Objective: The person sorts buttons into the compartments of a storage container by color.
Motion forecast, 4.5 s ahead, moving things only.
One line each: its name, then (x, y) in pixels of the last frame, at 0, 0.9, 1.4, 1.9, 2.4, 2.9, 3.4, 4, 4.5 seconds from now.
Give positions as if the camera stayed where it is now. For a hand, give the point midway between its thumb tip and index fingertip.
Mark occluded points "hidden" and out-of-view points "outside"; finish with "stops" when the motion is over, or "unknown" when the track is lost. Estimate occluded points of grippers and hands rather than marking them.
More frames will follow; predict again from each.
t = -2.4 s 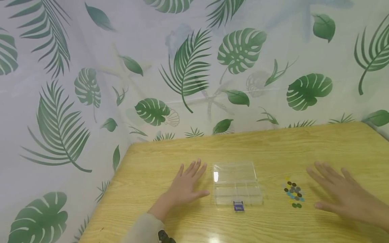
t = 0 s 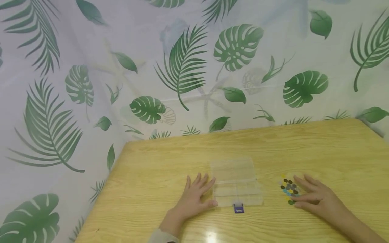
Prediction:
green button: hidden (296, 201) (300, 197) (300, 197) (295, 191) (278, 186) (265, 185) (242, 182) (227, 182)
right hand: (291, 196) (293, 196) (297, 194) (297, 193) (293, 189) (277, 183) (266, 181) (245, 179) (232, 179)

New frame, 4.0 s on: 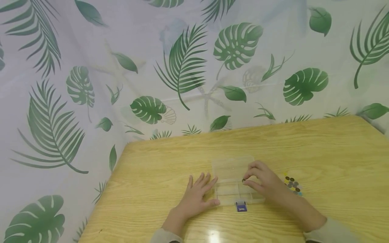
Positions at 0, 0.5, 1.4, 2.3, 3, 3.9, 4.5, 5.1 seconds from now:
green button: (244, 180) (228, 181) (227, 188) stops
right hand: (246, 177) (233, 178) (241, 177) (273, 182) (292, 194) (289, 196) (288, 196) (291, 193)

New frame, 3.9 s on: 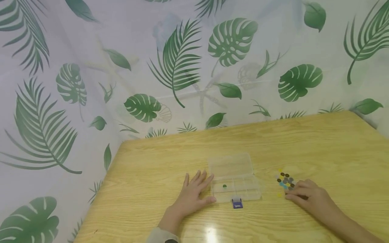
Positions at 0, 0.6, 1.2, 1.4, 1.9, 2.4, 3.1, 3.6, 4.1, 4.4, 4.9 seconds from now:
green button: (286, 196) (287, 194) (288, 192) (288, 190) (281, 185) (267, 181) (242, 176) (226, 175) (231, 185) stops
right hand: (284, 192) (283, 192) (286, 189) (286, 188) (279, 182) (267, 179) (242, 173) (228, 172) (229, 172) (230, 171) (242, 170)

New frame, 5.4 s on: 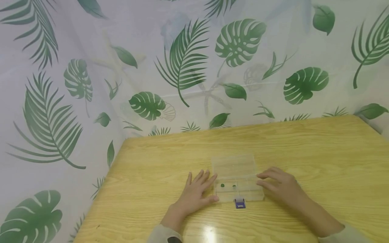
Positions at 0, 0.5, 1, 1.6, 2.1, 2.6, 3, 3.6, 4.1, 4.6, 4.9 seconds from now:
yellow button: (282, 197) (282, 197) (282, 197) (280, 196) (280, 195) (281, 194) (281, 195) (269, 192) (245, 191) (229, 190) (228, 190)
right hand: (259, 176) (272, 184) (279, 192) (278, 192) (278, 190) (280, 190) (279, 189) (270, 189) (248, 187) (234, 186) (233, 185)

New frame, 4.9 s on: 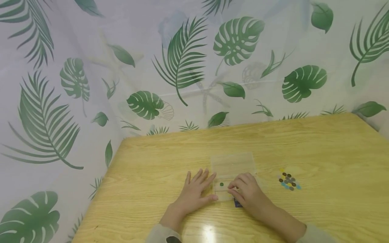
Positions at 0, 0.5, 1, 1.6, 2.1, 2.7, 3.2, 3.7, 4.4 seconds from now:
yellow button: (227, 189) (230, 196) stops
right hand: (232, 184) (240, 185) (257, 183) (286, 181) (300, 181) (296, 182) stops

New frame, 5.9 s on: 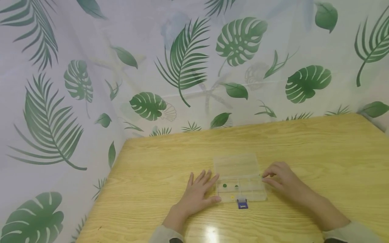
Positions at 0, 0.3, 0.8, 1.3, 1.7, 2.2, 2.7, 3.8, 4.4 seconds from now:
light blue button: (263, 178) (251, 179) (244, 180) (242, 186) stops
right hand: (263, 175) (253, 175) (246, 175) (252, 176) (265, 176) (282, 179) (293, 182) (295, 190) (293, 189)

